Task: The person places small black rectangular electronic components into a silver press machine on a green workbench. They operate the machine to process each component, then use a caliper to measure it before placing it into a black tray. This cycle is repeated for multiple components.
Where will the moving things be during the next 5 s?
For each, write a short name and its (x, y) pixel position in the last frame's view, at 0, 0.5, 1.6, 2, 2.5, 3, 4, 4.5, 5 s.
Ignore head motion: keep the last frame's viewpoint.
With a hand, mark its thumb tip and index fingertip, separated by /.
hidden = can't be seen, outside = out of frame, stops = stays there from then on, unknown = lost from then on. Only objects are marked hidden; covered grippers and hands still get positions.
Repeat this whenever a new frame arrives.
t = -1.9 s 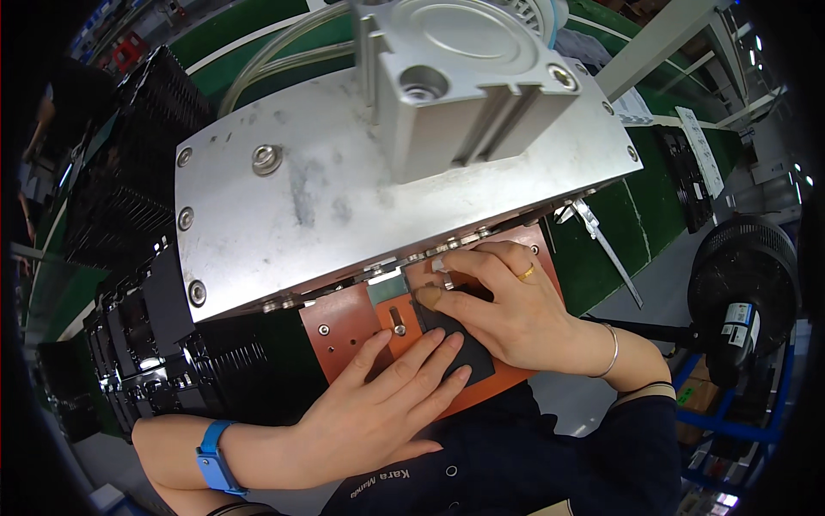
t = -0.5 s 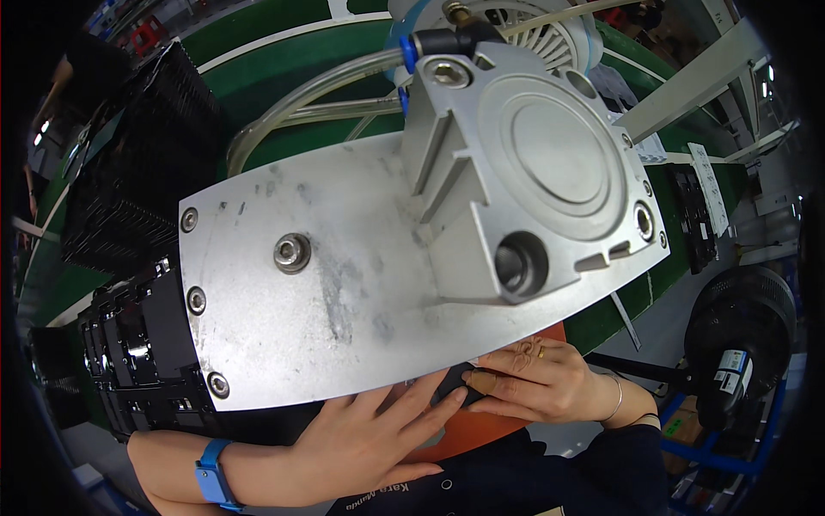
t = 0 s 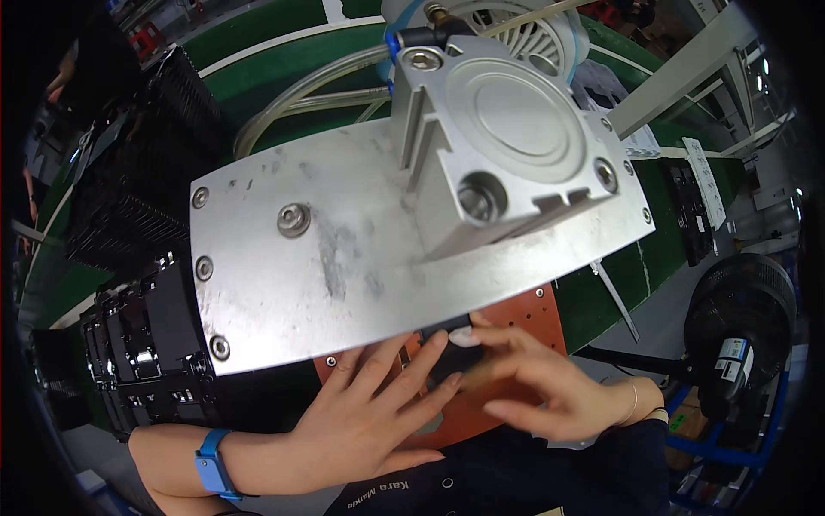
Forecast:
black rectangular battery cell: (451, 351) (451, 377) (415, 400) (457, 373) (459, 373) (459, 371) (446, 343) (451, 377) hidden
left hand: (438, 460)/(445, 391) (425, 414)/(404, 398) (151, 377)/(111, 327) (423, 469)/(442, 411) (438, 470)/(460, 402) (437, 467)/(460, 403) (440, 459)/(451, 388) (439, 465)/(453, 397) (438, 464)/(455, 396)
right hand: (494, 401)/(469, 363) (479, 381)/(493, 353) (441, 397)/(410, 391) (480, 350)/(464, 342) (472, 339)/(450, 315) (472, 344)/(447, 326) (473, 393)/(473, 357) (476, 398)/(473, 367) (479, 396)/(475, 365)

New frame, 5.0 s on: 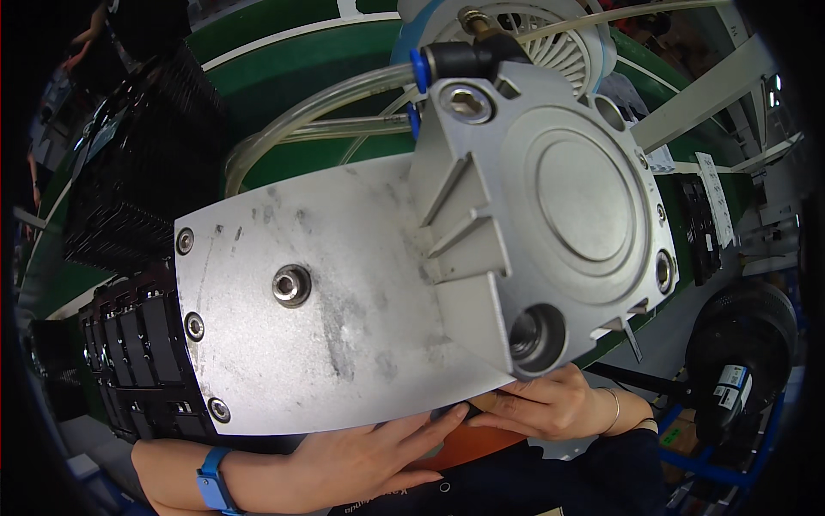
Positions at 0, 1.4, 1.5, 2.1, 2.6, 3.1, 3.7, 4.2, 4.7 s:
black rectangular battery cell: hidden (471, 394) (454, 423) (433, 433) (432, 459) (175, 434) (151, 426) (130, 423) (175, 325)
black rectangular battery cell: (193, 431) (193, 431) (193, 431) (193, 431) (193, 431) (193, 431) hidden hidden (471, 412)
left hand: (433, 482)/(455, 418) (439, 441)/(426, 415) (448, 431)/(435, 415) (431, 424)/(427, 410) (427, 460)/(402, 456) (163, 420)/(161, 427) (162, 428)/(147, 435) (133, 418)/(131, 441) (169, 313)/(156, 340)
right hand: (479, 419)/(477, 391) (495, 403)/(509, 357) (486, 420)/(493, 367) (485, 418)/(468, 389) (463, 448)/(451, 413) (276, 456)/(270, 447) (210, 416)/(200, 411) (228, 441)/(220, 434) (498, 399)/(485, 394)

